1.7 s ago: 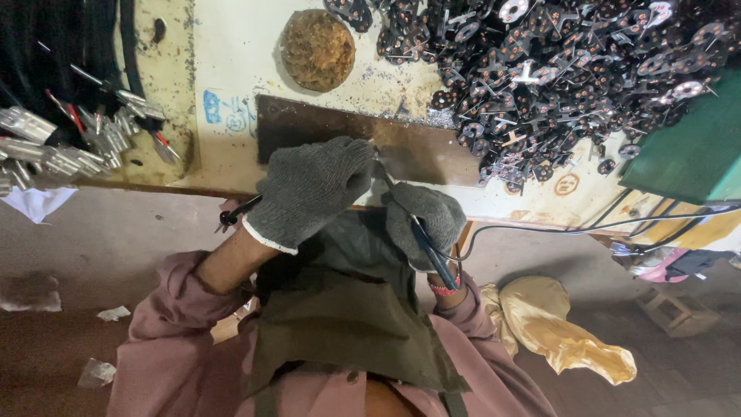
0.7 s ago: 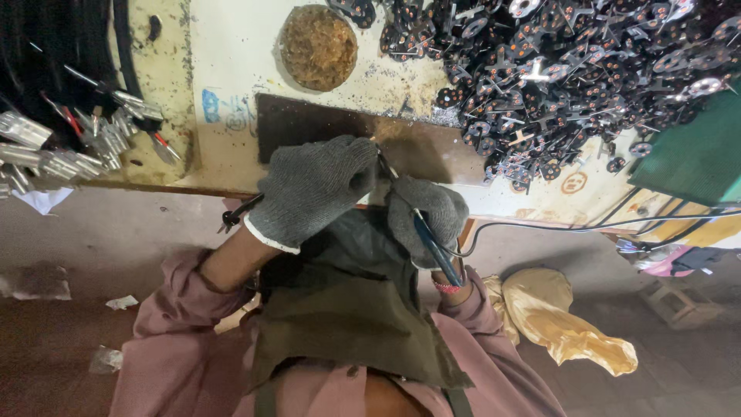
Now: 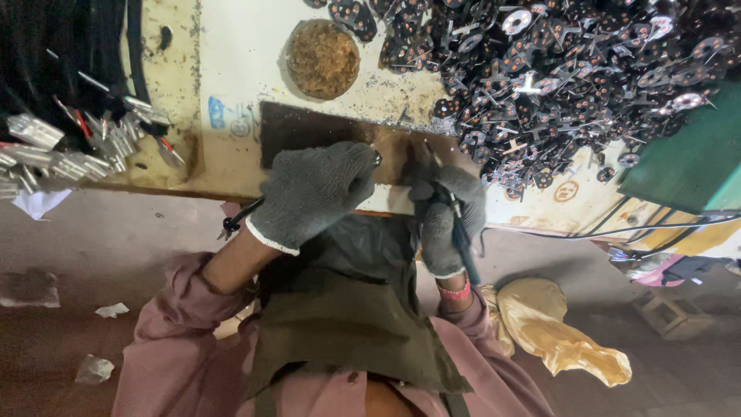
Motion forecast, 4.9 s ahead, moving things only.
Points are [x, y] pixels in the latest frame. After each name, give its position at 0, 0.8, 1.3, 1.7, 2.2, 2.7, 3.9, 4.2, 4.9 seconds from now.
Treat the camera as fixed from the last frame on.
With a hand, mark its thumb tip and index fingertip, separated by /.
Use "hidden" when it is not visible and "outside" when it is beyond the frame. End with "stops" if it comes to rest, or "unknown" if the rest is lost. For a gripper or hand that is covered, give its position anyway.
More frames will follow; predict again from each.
soldering iron with blue handle: [455, 211] [459, 231] [434, 208] [422, 218] [434, 204] [445, 205] [415, 202] [417, 202] [420, 226]
short black cable with red and green wires: [247, 212] [251, 213] [353, 161] [358, 178] [359, 170] [282, 65] [382, 191] [375, 165] [374, 165]
left hand: [365, 174]/[364, 168] [370, 178]/[360, 177] [357, 167]/[351, 159] [356, 190]/[350, 164] [358, 194]/[355, 188] [272, 66]/[271, 70] [371, 191]/[369, 177] [366, 175]/[364, 156] [368, 172]/[358, 163]
right hand: [433, 209]/[442, 182] [435, 208]/[440, 195] [396, 183]/[409, 167] [380, 195]/[401, 185] [381, 193]/[413, 170] [409, 177]/[437, 168] [376, 190]/[400, 162] [377, 178]/[404, 160] [412, 218]/[418, 198]

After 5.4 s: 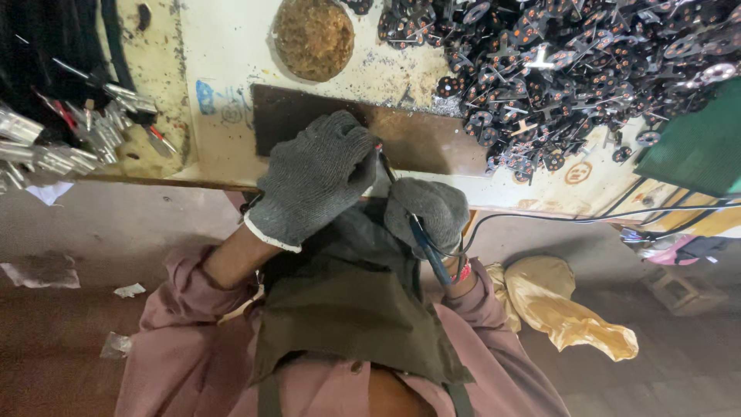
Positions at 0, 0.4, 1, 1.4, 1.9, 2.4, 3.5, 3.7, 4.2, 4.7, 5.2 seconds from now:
soldering iron with blue handle: [415, 219] [416, 215] [422, 214] [422, 211] [419, 211] [499, 260] [432, 181] [388, 185] [431, 193] [411, 192] [459, 177]
short black cable with red and green wires: [376, 147] [378, 151] [378, 146] [379, 146] [378, 148] [360, 151] [348, 141] [347, 142] [248, 204] [255, 205] hidden
small black round terminal plate with metal tab: hidden hidden hidden hidden hidden hidden [401, 141] [390, 165] [409, 125] stops
left hand: [374, 156]/[364, 150] [369, 159]/[362, 148] [370, 156]/[366, 143] [368, 158]/[363, 148] [368, 159]/[363, 151] [355, 152]/[354, 144] [341, 149]/[329, 148] [342, 151]/[331, 148] [366, 159]/[358, 152] [365, 165]/[369, 146] [524, 58]/[538, 37]
right hand: [389, 206]/[402, 196] [393, 203]/[408, 189] [396, 204]/[410, 190] [396, 202]/[409, 187] [396, 200]/[407, 185] [430, 202]/[435, 198] [414, 168]/[415, 148] [387, 175]/[380, 152] [438, 222]/[430, 210] [400, 179]/[399, 163] [442, 158]/[449, 147]

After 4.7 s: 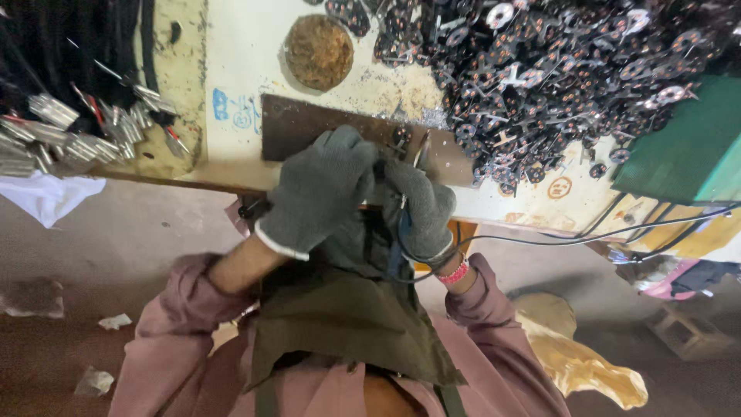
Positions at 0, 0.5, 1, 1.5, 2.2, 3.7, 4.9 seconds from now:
soldering iron with blue handle: [404, 203] [450, 191] [441, 191] [443, 198] [458, 224] [428, 232] [436, 210]
left hand: [361, 175]/[366, 157] [490, 54]/[499, 35] [129, 32]/outside [128, 81]/[145, 71] [359, 191]/[352, 184] [347, 200]/[350, 181] [350, 188]/[345, 184]
right hand: [395, 190]/[393, 175] [434, 172]/[440, 163] [425, 168]/[429, 159] [431, 174]/[442, 165] [402, 209]/[437, 184] [373, 209]/[396, 196] [395, 180]/[432, 173]

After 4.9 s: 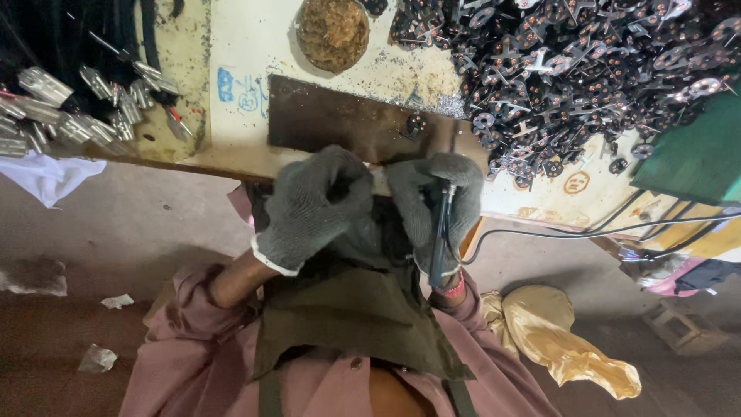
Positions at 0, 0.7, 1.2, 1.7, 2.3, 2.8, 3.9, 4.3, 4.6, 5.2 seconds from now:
soldering iron with blue handle: [447, 203] [428, 183] [426, 218] [413, 216] [412, 215] [417, 217] [425, 209] [421, 211] [423, 210] [506, 252]
short black cable with red and green wires: [368, 169] [350, 140] [251, 188] [248, 186] [249, 186] [248, 187] [248, 187] [248, 188] [247, 186] [243, 187]
small black round terminal plate with metal tab: [416, 123] [388, 140] [382, 141] [382, 141] [382, 141] [382, 141] hidden hidden hidden [376, 149]
left hand: [359, 177]/[353, 172] [340, 145]/[331, 139] [372, 154]/[358, 153] [373, 161]/[372, 144] [374, 157]/[370, 148] [373, 162]/[375, 147] [374, 157]/[370, 152] [371, 164]/[366, 157] [372, 162]/[367, 158] [366, 161]/[368, 152]
right hand: [406, 170]/[445, 164] [388, 156]/[418, 145] [406, 206]/[415, 188] [387, 200]/[401, 188] [389, 198]/[402, 185] [393, 200]/[403, 188] [402, 196]/[413, 179] [397, 197]/[406, 181] [398, 196]/[407, 179] [457, 209]/[464, 191]

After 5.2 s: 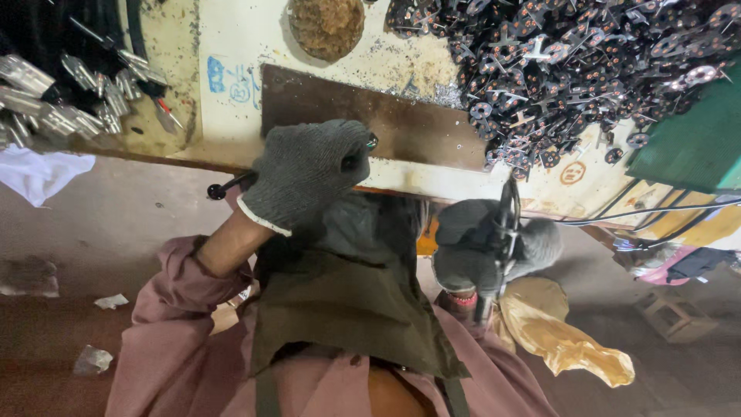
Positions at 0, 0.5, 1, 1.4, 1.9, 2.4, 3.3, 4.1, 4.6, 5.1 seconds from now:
soldering iron with blue handle: [504, 243] [447, 199] [414, 154] [420, 190] [422, 201] [417, 187] [420, 185] [418, 208] stops
short black cable with red and green wires: [236, 182] [242, 182] [239, 171] [350, 136] [356, 149] [247, 184] [251, 191] stops
small black round terminal plate with metal tab: [372, 141] [378, 143] [372, 133] [366, 124] [373, 138] stops
left hand: [362, 154]/[364, 144] [370, 154]/[363, 147] [377, 138]/[363, 132] [350, 147]/[343, 140] [360, 154]/[354, 126] [365, 158]/[364, 142] stops
right hand: [455, 202]/[461, 183] [410, 167]/[419, 149] [392, 141]/[407, 121] [374, 170]/[404, 151] [377, 179]/[400, 167] [376, 162]/[409, 146] [378, 159]/[407, 142] [394, 205]/[403, 181] [392, 197]/[401, 182] [390, 199]/[399, 180]

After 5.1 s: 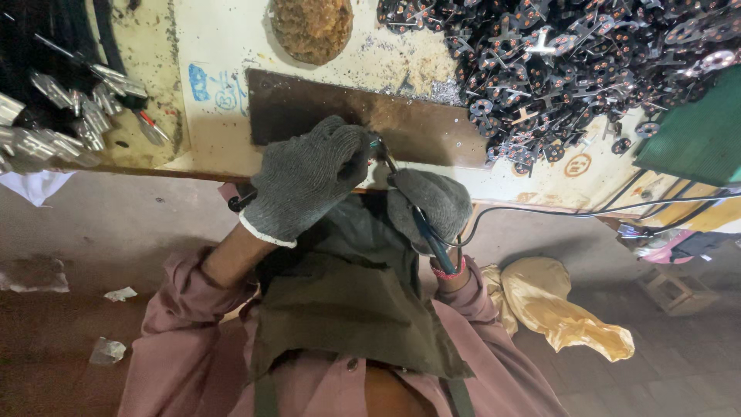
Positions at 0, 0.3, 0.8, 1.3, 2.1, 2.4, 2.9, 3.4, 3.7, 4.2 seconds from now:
soldering iron with blue handle: [416, 210] [418, 209] [479, 217] [448, 180] [443, 181] [442, 180] [417, 151] [416, 145] [410, 145] [410, 198]
right hand: [390, 197]/[398, 179] [393, 200]/[398, 181] [477, 202]/[458, 178] [426, 164]/[433, 143] [417, 161]/[425, 142] [414, 158]/[425, 141] [398, 135]/[420, 108] [446, 107]/[416, 91] [411, 122]/[408, 99] [374, 184]/[398, 164]

